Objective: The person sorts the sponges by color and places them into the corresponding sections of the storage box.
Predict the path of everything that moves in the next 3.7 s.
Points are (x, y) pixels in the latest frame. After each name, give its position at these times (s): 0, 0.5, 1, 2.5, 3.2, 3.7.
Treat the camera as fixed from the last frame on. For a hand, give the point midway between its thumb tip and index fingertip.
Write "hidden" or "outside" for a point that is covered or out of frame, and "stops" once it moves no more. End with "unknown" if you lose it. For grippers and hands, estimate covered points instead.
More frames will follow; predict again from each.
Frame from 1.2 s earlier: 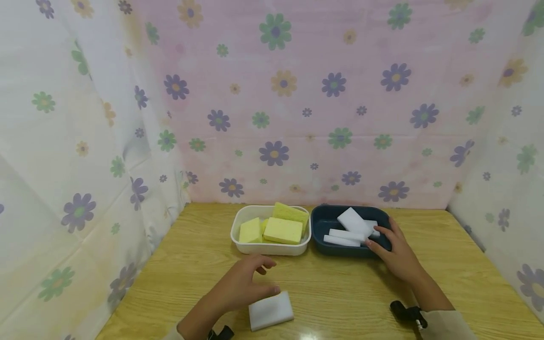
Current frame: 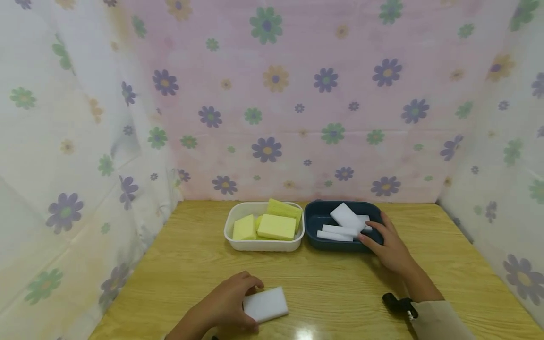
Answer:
white rectangular sponge: (266, 305) (269, 297) (281, 279) (316, 217) (321, 219) (326, 215)
left hand: (258, 309) (260, 301) (271, 282) (303, 218) (313, 217) (318, 217)

